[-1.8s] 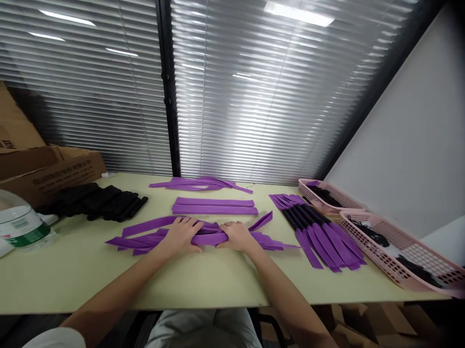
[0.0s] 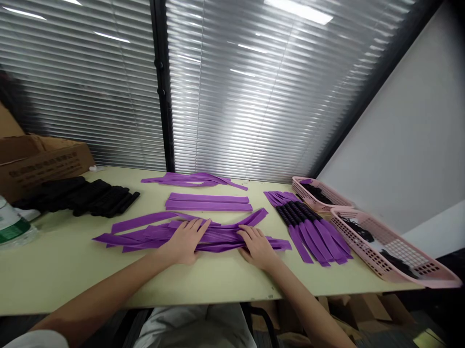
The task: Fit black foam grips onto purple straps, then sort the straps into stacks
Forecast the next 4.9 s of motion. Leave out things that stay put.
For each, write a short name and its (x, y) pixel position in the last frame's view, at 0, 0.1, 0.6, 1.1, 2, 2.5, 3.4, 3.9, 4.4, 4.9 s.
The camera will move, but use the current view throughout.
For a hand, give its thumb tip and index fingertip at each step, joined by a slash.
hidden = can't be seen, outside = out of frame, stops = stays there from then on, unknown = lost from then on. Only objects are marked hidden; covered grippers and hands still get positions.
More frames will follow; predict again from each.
bundle of purple straps: (209, 237) (209, 237) (207, 236) (194, 232) (191, 235) (191, 235) (178, 229) (178, 243) (179, 238) (180, 243)
left hand: (199, 251)/(210, 223) (206, 250)/(212, 221) (211, 229)/(207, 229) (222, 236)/(219, 220) (184, 248)/(184, 230) (181, 242)/(179, 231) (165, 228)/(163, 221) (160, 267)/(155, 258) (165, 252)/(171, 227) (160, 250)/(176, 241)
right hand: (241, 247)/(238, 234) (239, 246)/(237, 226) (232, 237)/(235, 227) (228, 228)/(234, 221) (207, 250)/(216, 234) (206, 250)/(214, 232) (190, 233)/(200, 219) (196, 259)/(197, 239) (196, 248)/(203, 230) (205, 240)/(202, 241)

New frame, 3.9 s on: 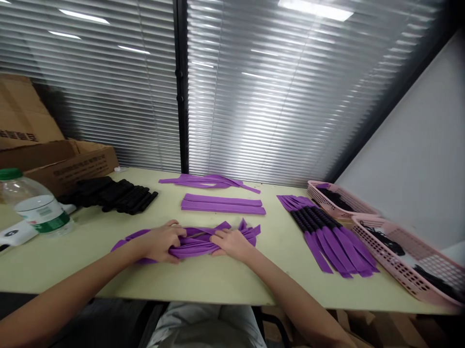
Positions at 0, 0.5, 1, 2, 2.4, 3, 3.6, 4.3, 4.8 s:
bundle of purple straps: (195, 242) (195, 237) (197, 241) (190, 242) (203, 240) (205, 238) (206, 242) (211, 242) (210, 240)
left hand: (178, 262)/(174, 254) (182, 249)/(187, 226) (179, 247)/(193, 240) (169, 254)/(169, 247) (184, 249)/(182, 239) (188, 245)/(188, 233) (188, 248)/(190, 240) (212, 250)/(214, 238) (205, 244)/(213, 230)
right hand: (211, 258)/(212, 239) (211, 248)/(217, 230) (221, 240)/(217, 241) (212, 249)/(215, 231) (226, 250)/(233, 232) (225, 244)/(231, 230) (226, 251)/(226, 232) (214, 250)/(221, 238) (220, 245)/(214, 230)

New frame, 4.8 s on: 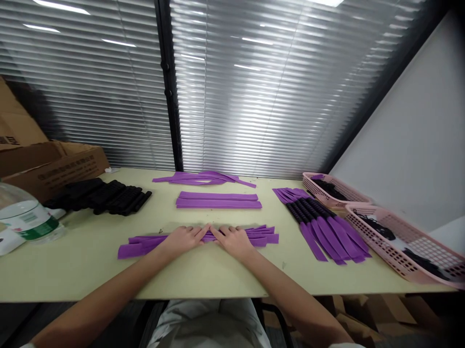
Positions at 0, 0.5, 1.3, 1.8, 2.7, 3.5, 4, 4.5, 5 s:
bundle of purple straps: (206, 237) (210, 224) (212, 219) (211, 222) (210, 173) (221, 196) (220, 182) (235, 170) (239, 168)
left hand: (201, 241)/(209, 227) (205, 225)/(205, 219) (202, 221)/(211, 211) (203, 225)/(206, 220) (219, 174)/(216, 175) (228, 178)/(234, 181) (220, 200)/(224, 197) (239, 200)/(240, 189) (232, 208)/(230, 197)
right hand: (216, 242)/(209, 227) (225, 225)/(212, 216) (223, 222)/(216, 210) (219, 225)/(215, 217) (224, 173)/(227, 169) (255, 158)/(259, 159) (208, 188)/(209, 177) (223, 168)/(228, 165) (223, 164)/(231, 161)

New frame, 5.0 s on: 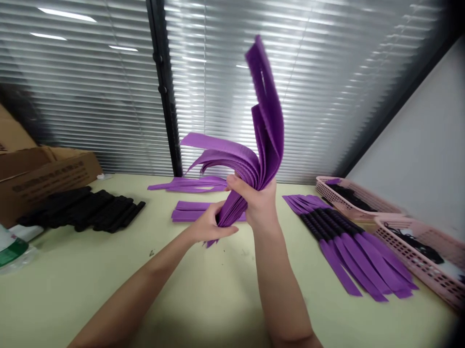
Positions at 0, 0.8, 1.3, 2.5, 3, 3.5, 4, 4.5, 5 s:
bundle of purple straps: (247, 179) (258, 181) (265, 194) (224, 131) (211, 142) (211, 126) (227, 147) (231, 148) (233, 152)
left hand: (238, 229)/(236, 214) (232, 233)/(238, 219) (227, 243)/(236, 229) (221, 231)/(220, 216) (213, 230)/(212, 216) unknown
right hand: (227, 177)/(237, 171) (246, 170)/(256, 171) (273, 164)/(282, 164) (198, 84)/(218, 96) (177, 102)/(199, 108) (173, 75)/(197, 75) (198, 106)/(218, 105) (202, 107)/(222, 108) (210, 110)/(227, 111)

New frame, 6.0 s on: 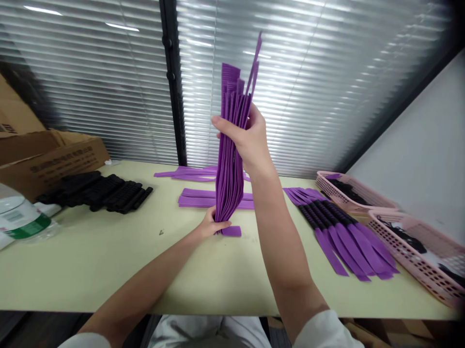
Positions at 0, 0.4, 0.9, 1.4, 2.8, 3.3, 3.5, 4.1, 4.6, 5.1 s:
bundle of purple straps: (231, 152) (230, 156) (235, 157) (225, 161) (191, 181) (182, 183) (185, 181) (182, 180) (209, 178) (229, 191)
single purple strap: hidden hidden hidden hidden (224, 203) (264, 207) (289, 209) (224, 141) hidden hidden
left hand: (232, 223)/(228, 213) (231, 221)/(227, 193) (244, 196)/(238, 183) (235, 198)/(231, 193) (182, 164)/(178, 165) (167, 158)/(166, 166) (162, 157)/(176, 167) (163, 161)/(169, 165) (225, 193)/(226, 190) (222, 205)/(223, 201)
right hand: (214, 114)/(226, 110) (218, 117)/(229, 114) (224, 121)/(235, 118) (247, 155)/(245, 143) (251, 233)/(259, 238) unknown

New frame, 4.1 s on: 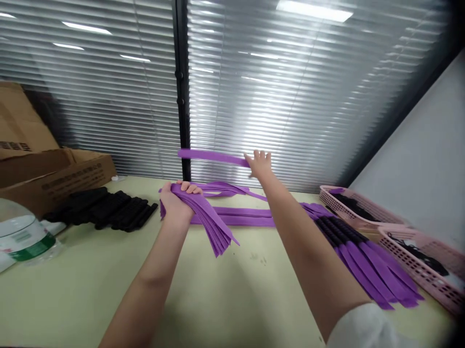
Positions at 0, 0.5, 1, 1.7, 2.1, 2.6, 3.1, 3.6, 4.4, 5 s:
bundle of purple straps: (190, 198) (218, 197) (237, 210) (241, 184) (242, 184) (242, 181) (239, 182) (236, 182) (230, 180) (232, 186)
left hand: (173, 180)/(179, 184) (233, 211)/(234, 208) (229, 224)/(230, 219) (250, 225)/(242, 213) (246, 230)/(239, 220) (243, 232)/(238, 221) (237, 234)/(233, 225) (237, 234)/(233, 222) (231, 230)/(223, 224) (235, 236)/(227, 226)
right hand: (244, 171)/(246, 153) (217, 205)/(216, 196) (234, 199)/(242, 193) (232, 166)/(231, 159) (233, 161)/(235, 150) (234, 153)/(238, 143) (231, 159)/(236, 150) (227, 160)/(232, 152) (222, 155)/(230, 148) (223, 154)/(232, 158)

